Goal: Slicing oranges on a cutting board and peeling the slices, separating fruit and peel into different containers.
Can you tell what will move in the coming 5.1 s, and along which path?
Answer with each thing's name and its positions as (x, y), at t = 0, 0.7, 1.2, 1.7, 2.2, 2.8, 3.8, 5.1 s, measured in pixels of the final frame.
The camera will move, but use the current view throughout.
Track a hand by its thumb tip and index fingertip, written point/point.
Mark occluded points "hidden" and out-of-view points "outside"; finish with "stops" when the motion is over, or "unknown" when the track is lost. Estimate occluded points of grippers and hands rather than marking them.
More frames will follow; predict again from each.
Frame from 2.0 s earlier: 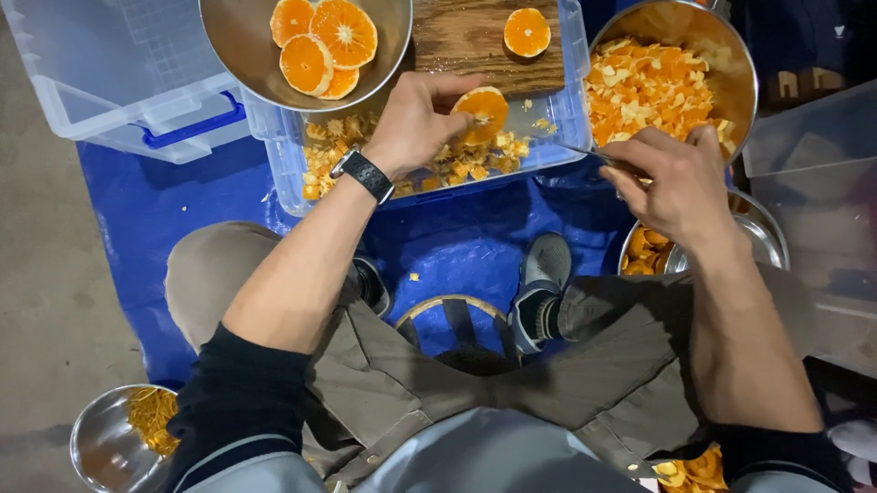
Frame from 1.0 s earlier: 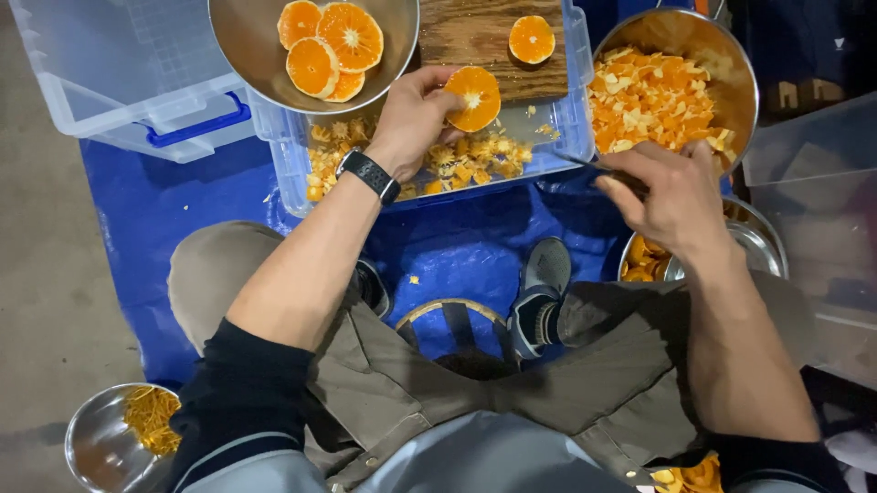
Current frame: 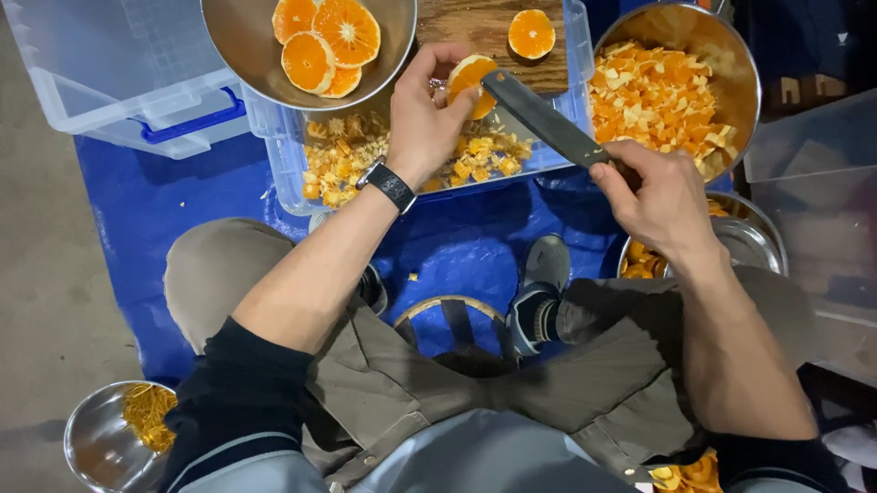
knife with wooden handle: (569, 140) (573, 141) (581, 134) (575, 137) (573, 144) (593, 167) (581, 156) (590, 139)
thick orange slice: (473, 86) (479, 93) (484, 101) (478, 101) (478, 108) (482, 100) (478, 95) (490, 91)
left hand: (471, 95)/(468, 53) (476, 86)/(479, 62) (475, 89)/(478, 68) (473, 90)/(473, 66) (476, 96)/(483, 75) (474, 90)/(477, 65) (468, 81)/(473, 58) (474, 125)/(492, 82)
right hand: (601, 169)/(601, 156) (598, 167)/(603, 162) (611, 166)/(615, 153) (603, 161)/(615, 157) (606, 168)/(614, 154) (601, 175)/(605, 159) (599, 174)/(607, 154) (609, 164)/(620, 145)

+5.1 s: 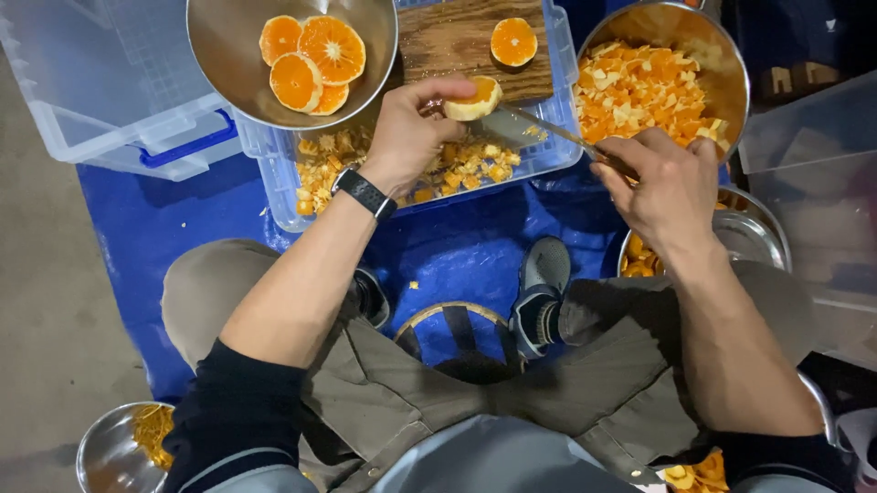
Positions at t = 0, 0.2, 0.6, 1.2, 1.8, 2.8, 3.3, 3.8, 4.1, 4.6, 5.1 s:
knife with wooden handle: (573, 140) (583, 141) (562, 146) (558, 155) (530, 167) (551, 149) (551, 149) (552, 146) (548, 149) (559, 145) (556, 150)
thick orange slice: (471, 99) (465, 97) (464, 111) (462, 121) (447, 103) (454, 95) (457, 106) (459, 102) (459, 107) (459, 111) (463, 116)
left hand: (458, 133)/(472, 90) (450, 114)/(452, 82) (457, 124)/(453, 86) (459, 123)/(464, 97) (451, 104)/(448, 80) (455, 108)/(437, 56) (456, 118)/(437, 55) (458, 113)/(440, 52) (457, 116)/(442, 54) (456, 119)/(445, 78) (459, 125)/(450, 81)
right hand: (593, 163)/(604, 144) (604, 162)/(617, 142) (597, 170)/(603, 153) (598, 185)/(596, 164) (552, 202)/(553, 213) (582, 186)/(583, 176) (588, 187)/(586, 177) (587, 182)/(585, 169) (583, 185)/(581, 175) (594, 178)/(596, 161) (592, 180)/(592, 167)

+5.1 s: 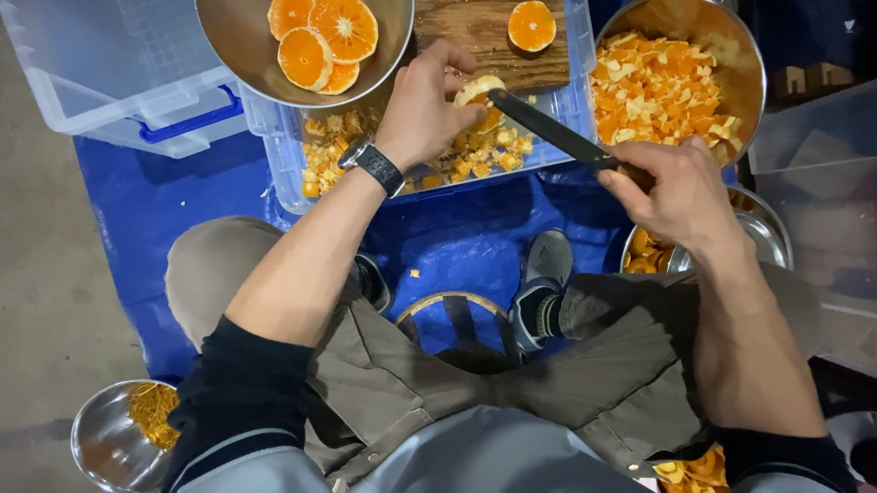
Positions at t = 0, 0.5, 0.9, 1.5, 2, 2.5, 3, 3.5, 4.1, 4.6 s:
knife with wooden handle: (573, 144) (575, 144) (575, 143) (571, 150) (570, 160) (590, 152) (599, 152) (591, 142) (598, 144) (597, 120)
thick orange slice: (480, 104) (482, 108) (477, 109) (479, 123) (478, 112) (475, 102) (477, 95) (476, 87) (480, 74) (486, 61)
left hand: (475, 113)/(468, 66) (478, 116)/(471, 75) (474, 115)/(469, 75) (473, 132)/(473, 83) (467, 122)/(469, 77) (457, 110)/(465, 69) (454, 105)/(464, 60) (464, 91)/(464, 53) (469, 80)/(471, 50) (482, 71)/(474, 38)
right hand: (607, 176)/(609, 163) (614, 176)/(614, 162) (616, 174)/(615, 158) (610, 181)/(609, 160) (603, 179)/(605, 162) (604, 171)/(608, 154) (603, 168)/(607, 144) (605, 168)/(610, 146) (608, 158)/(617, 133) (630, 159)/(629, 136)

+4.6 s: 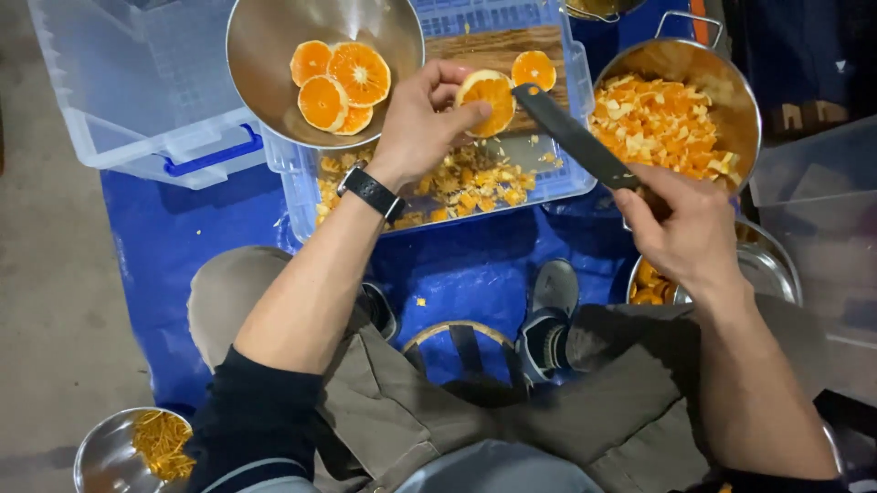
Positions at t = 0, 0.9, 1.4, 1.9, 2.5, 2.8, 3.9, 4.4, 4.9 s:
knife with wooden handle: (593, 156) (580, 160) (580, 172) (590, 194) (564, 203) (555, 197) (560, 192) (582, 160) (573, 173)
thick orange slice: (485, 103) (483, 103) (475, 100) (479, 105) (492, 116) (493, 110) (500, 138) (484, 130) (486, 140)
left hand: (482, 111)/(474, 81) (480, 114)/(472, 81) (472, 110)/(464, 76) (472, 109)/(465, 87) (482, 118)/(481, 95) (486, 116)/(487, 93) (475, 148)/(469, 117) (467, 140)/(457, 94) (471, 143)/(464, 97)
right hand: (626, 193)/(625, 171) (611, 200)/(607, 178) (611, 201)/(615, 188) (601, 209)/(600, 186) (598, 236)/(588, 222) (585, 236)/(575, 223) (571, 227)/(570, 232) (600, 205)/(601, 189) (597, 205)/(603, 187)

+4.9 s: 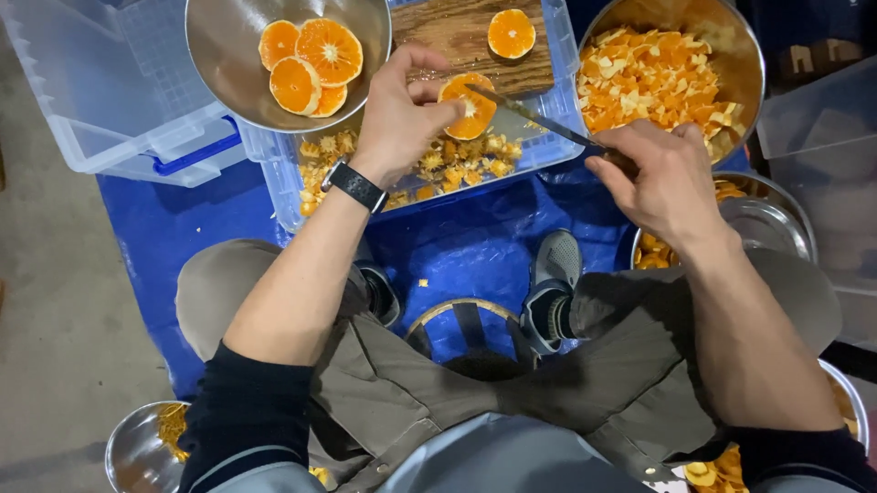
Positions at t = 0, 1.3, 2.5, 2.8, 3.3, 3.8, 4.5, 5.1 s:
knife with wooden handle: (565, 133) (554, 143) (565, 122) (560, 118) (559, 118) (561, 108) (559, 115) (590, 107)
thick orange slice: (467, 105) (292, 29) stops
thick orange slice: hidden (461, 104) (454, 74) (456, 67) (454, 66) (452, 66) (452, 67) hidden
left hand: (456, 111)/(443, 62) (440, 104)/(452, 58) (451, 76)/(431, 36) (455, 66)/(436, 34) stops
right hand: (593, 163)/(597, 144) (593, 154)/(591, 137) (600, 159)/(601, 126) (597, 156)/(596, 127) (595, 157)/(591, 126) (595, 139)/(596, 115) (597, 154)/(595, 124) (627, 143)/(625, 126)

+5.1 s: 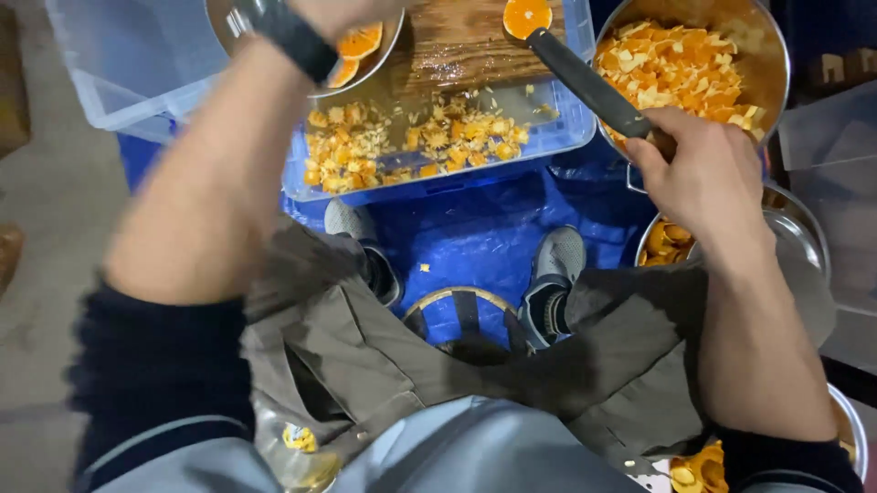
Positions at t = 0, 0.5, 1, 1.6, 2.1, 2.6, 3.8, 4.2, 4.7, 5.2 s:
knife with wooden handle: (610, 107) (619, 113) (594, 145) (571, 156) (598, 136) (604, 140) (587, 99) (580, 109) (585, 106) (514, 136)
thick orange slice: hidden hidden (538, 22) (509, 101) (478, 62) (448, 24) outside stops
small orange end piece: (526, 16) (526, 16) (526, 16) (526, 16) (526, 16) (526, 16) (432, 32) (371, 18) stops
right hand: (644, 146)/(643, 129) (643, 153)/(642, 134) (607, 176)/(595, 184) (578, 188)/(578, 208) (591, 177)/(604, 194) (606, 182)/(621, 185) (592, 147)/(597, 129) (591, 152)/(592, 128) (593, 150)/(597, 127) (538, 173)/(520, 141)

